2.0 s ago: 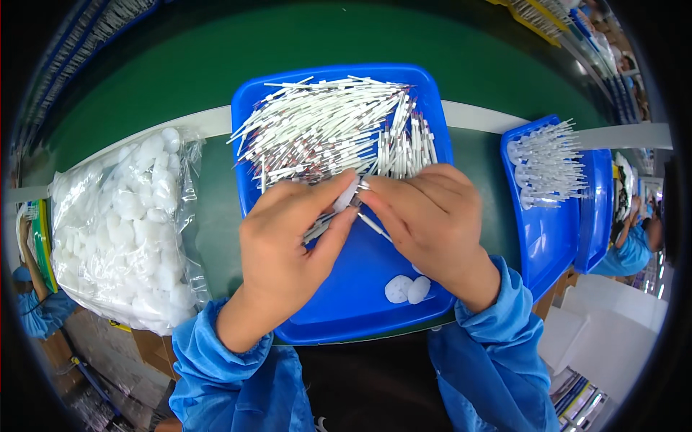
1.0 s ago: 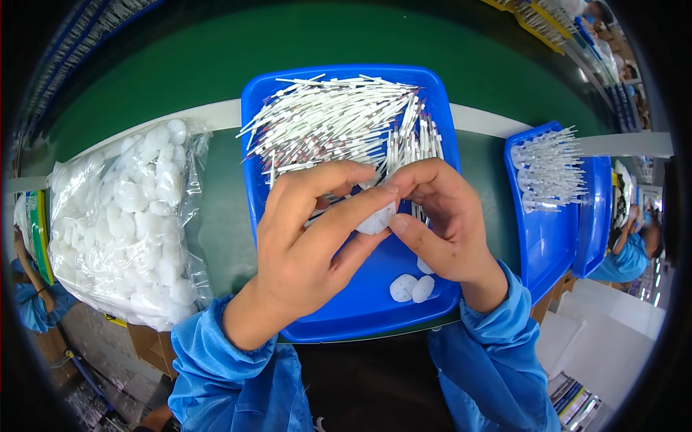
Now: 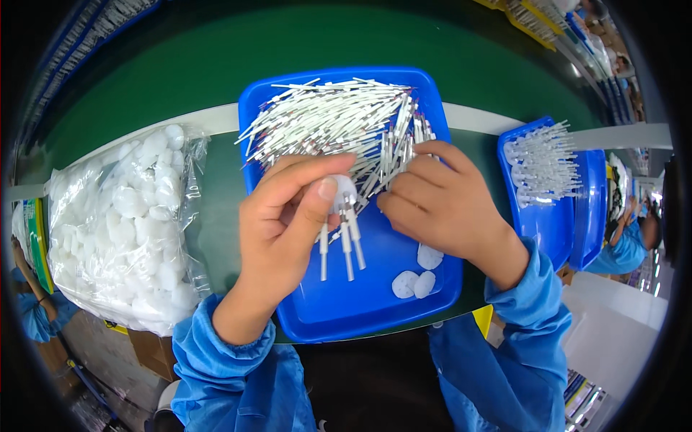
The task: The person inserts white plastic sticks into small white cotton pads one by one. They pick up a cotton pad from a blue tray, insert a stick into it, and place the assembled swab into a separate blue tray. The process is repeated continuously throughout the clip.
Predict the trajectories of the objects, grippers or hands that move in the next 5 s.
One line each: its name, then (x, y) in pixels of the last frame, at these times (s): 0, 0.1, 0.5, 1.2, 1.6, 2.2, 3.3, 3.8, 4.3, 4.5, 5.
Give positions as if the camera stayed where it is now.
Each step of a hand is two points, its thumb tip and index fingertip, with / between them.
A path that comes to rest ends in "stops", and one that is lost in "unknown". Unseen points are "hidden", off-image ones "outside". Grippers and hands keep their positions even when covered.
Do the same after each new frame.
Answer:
white round plastic disc: (341, 192) (336, 181) (332, 175) (339, 175) (346, 179) (350, 190) (369, 207) (370, 204) (330, 194) (324, 168) (344, 185)
thin white stick with metal tip: (355, 238) (369, 221) (367, 220) (373, 202) hidden hidden hidden hidden hidden hidden hidden
thin white stick with metal tip: hidden hidden (415, 192) (378, 189) (379, 189) (374, 187) hidden hidden (346, 230) (364, 190) (377, 225)
left hand: (332, 187)/(349, 158) (330, 186)/(349, 151) (326, 187)/(342, 146) (336, 195)/(344, 152) (343, 198)/(350, 161) (344, 208)/(350, 170) (364, 227)/(375, 180) (365, 228)/(372, 181) (310, 181)/(331, 161) (308, 191)/(328, 142) (331, 205)/(340, 155)
right hand: (399, 211)/(399, 206) (410, 205)/(413, 197) (421, 196)/(419, 181) (381, 202)/(382, 186) (378, 202)/(383, 190) (377, 197)/(387, 186) (383, 211)/(385, 180) (403, 212)/(401, 191) (390, 204)/(385, 196) (406, 198)/(404, 189) (387, 206)/(386, 188)

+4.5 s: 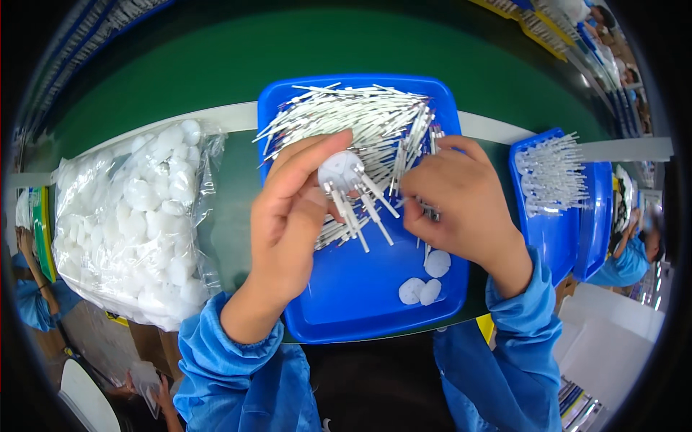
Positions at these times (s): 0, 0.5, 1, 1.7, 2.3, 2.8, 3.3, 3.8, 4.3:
white round plastic disc: (341, 172) (363, 186) (363, 178) (374, 193) (377, 202) (388, 213) (394, 219) (402, 255) (402, 254)
thin white stick with metal tip: (378, 194) (389, 229) (388, 214) hidden hidden hidden hidden hidden hidden
thin white stick with metal tip: hidden (402, 202) (397, 200) (388, 194) (408, 213) hidden hidden hidden hidden
left hand: (323, 193)/(345, 146) (345, 209)/(356, 159) (349, 201)/(356, 166) (360, 216)/(367, 182) (377, 228)/(381, 176) (373, 233)/(393, 192) (378, 234)/(400, 194) (369, 270)/(390, 208) (368, 269)/(381, 253)
right hand: (417, 203)/(416, 195) (399, 211)/(399, 193) (393, 213)/(394, 194) (394, 207)/(401, 192) (409, 208)/(407, 172) (391, 224)/(393, 189) (400, 216)/(399, 198) (417, 261)/(420, 246) (411, 263)/(409, 252)

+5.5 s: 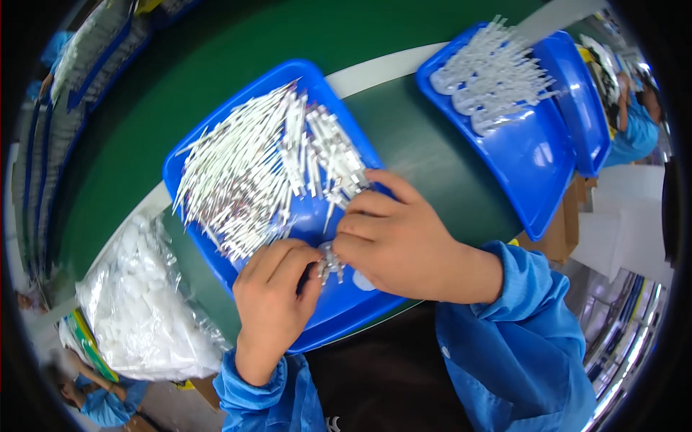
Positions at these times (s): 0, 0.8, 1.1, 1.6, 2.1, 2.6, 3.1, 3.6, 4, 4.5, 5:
white round plastic disc: (329, 259) (522, 110) (520, 101) (542, 109) hidden hidden hidden hidden hidden hidden hidden
white round plastic disc: (385, 272) (385, 272) (385, 272) (385, 272) (331, 274) (314, 274) (232, 219) (241, 219) (234, 218) (233, 218) (243, 219)
white round plastic disc: (364, 280) (364, 280) (364, 280) (364, 280) (313, 274) (288, 282) stops
white round plastic disc: (379, 240) (379, 240) (379, 240) (379, 240) (380, 238) (342, 273) stops
left hand: (313, 270)/(313, 260) (278, 279)/(284, 270) (272, 275)/(279, 266) (319, 290)/(325, 267) (322, 289)/(338, 266) (313, 287)/(312, 267) (250, 226)/(231, 190) (258, 230)/(239, 193) (254, 225)/(233, 193) (251, 225)/(230, 193) (255, 229)/(245, 193)
right hand: (352, 254)/(351, 252) (523, 121)/(525, 120) (515, 118)/(517, 118) (500, 168)/(505, 162) (400, 241)/(393, 230) (391, 226)/(375, 220) (378, 236)/(370, 235) (292, 215)/(284, 198) (296, 214)/(283, 200) (291, 222)/(276, 208) (290, 216)/(284, 203)

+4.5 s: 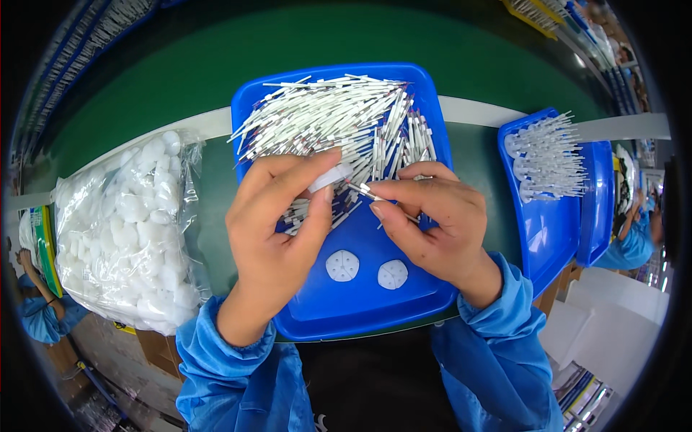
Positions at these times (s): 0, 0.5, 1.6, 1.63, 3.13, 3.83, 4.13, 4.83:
white round plastic disc: (330, 178) (338, 185) (355, 196) (355, 197) (343, 199) (331, 182) (332, 178) (358, 195)
thin white stick with metal tip: (374, 194) (370, 187) hidden hidden (367, 240) (367, 220) (369, 211) hidden
left hand: (326, 193)/(334, 153) (326, 199)/(348, 160) (351, 221)/(349, 170) (351, 219)/(349, 171) (348, 213)/(355, 178) (335, 196)/(337, 156) (332, 194)/(335, 156) (339, 210)/(357, 173)
right hand: (372, 208)/(370, 189) (371, 203)/(374, 188) (380, 208)/(381, 173) (380, 210)/(380, 171) (408, 216)/(399, 209) (388, 205)/(379, 190) (388, 210)/(379, 190) (373, 198)/(382, 188)

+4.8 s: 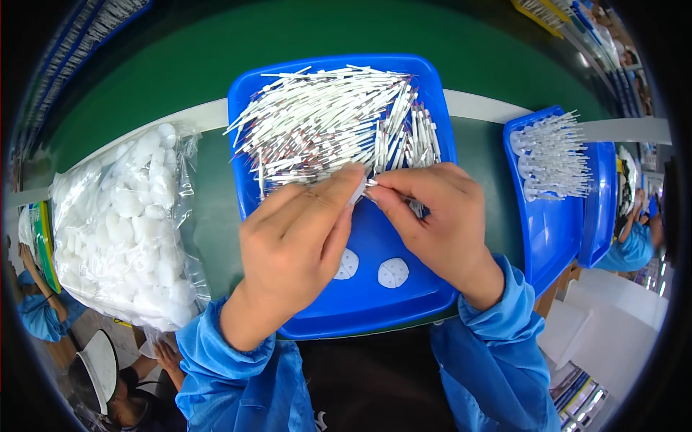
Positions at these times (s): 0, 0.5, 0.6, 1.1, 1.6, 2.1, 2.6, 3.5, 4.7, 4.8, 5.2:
white round plastic disc: (358, 190) (358, 194) (354, 193) (371, 206) (375, 209) (378, 209) (338, 218) (337, 187) (354, 196) stops
thin white stick with metal tip: hidden hidden hidden hidden hidden hidden (353, 260) (350, 242) hidden hidden hidden
thin white stick with metal tip: (373, 184) (385, 190) hidden hidden hidden hidden (363, 260) (362, 234) (373, 234) (373, 233) hidden
thin white stick with metal tip: hidden hidden hidden hidden hidden hidden hidden (381, 208) (371, 188) (371, 188) (389, 201)
left hand: (338, 205)/(358, 167) (361, 219)/(354, 166) (357, 218)/(354, 168) (361, 227)/(376, 178) (360, 224)/(378, 183) (364, 223)/(382, 187) (347, 233)/(353, 196) (337, 198)/(339, 154) (340, 208)/(358, 170) (341, 210)/(358, 172) (359, 227)/(355, 174)
right hand: (374, 193)/(383, 184) (382, 197)/(386, 174) (387, 199)/(393, 167) (384, 217)/(389, 182) (382, 222)/(389, 183) (391, 219)/(394, 185) (417, 219)/(427, 215) (386, 211)/(385, 202) (374, 199)/(385, 192) (372, 199)/(383, 192) (378, 204)/(385, 181)

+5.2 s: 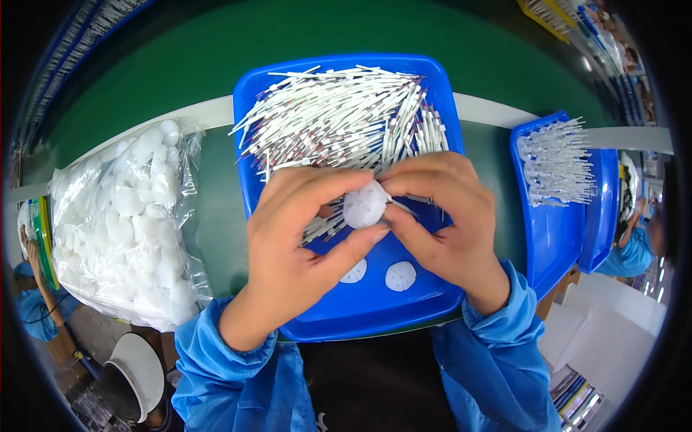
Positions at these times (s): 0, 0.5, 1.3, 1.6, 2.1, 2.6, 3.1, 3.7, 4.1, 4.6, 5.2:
white round plastic disc: (364, 204) (381, 226) (352, 217) (356, 197) (347, 185) (350, 182) (365, 194) (364, 204) (376, 219) (379, 223) (384, 225)
thin white stick with metal tip: hidden hidden (347, 281) (364, 255) (365, 241) hidden hidden hidden hidden hidden hidden
thin white stick with metal tip: hidden hidden (366, 273) (375, 244) (370, 233) hidden hidden hidden hidden hidden hidden
thin white stick with metal tip: (398, 204) (391, 227) (377, 266) (385, 240) (384, 222) hidden hidden hidden hidden hidden hidden
thin white stick with metal tip: hidden hidden hidden (384, 211) (388, 202) (387, 197) (381, 195) (400, 208) hidden hidden hidden
left hand: (366, 230)/(363, 176) (372, 235)/(385, 195) (359, 234)/(364, 189) (345, 207)/(360, 164) (340, 200)/(349, 166) (331, 199)/(349, 160) (343, 211)/(364, 176) (369, 235)/(364, 180) (376, 243)/(378, 193) (377, 245)/(384, 199) (378, 243)/(386, 203)
right hand: (386, 207)/(394, 184) (381, 231)/(391, 191) (425, 201)/(422, 194) (397, 219)/(397, 207) (395, 218)/(392, 198) (394, 211)/(393, 192) (382, 209)/(393, 196) (396, 218)/(398, 181) (397, 227)/(396, 191) (399, 226)/(396, 195) (400, 235)/(397, 193)

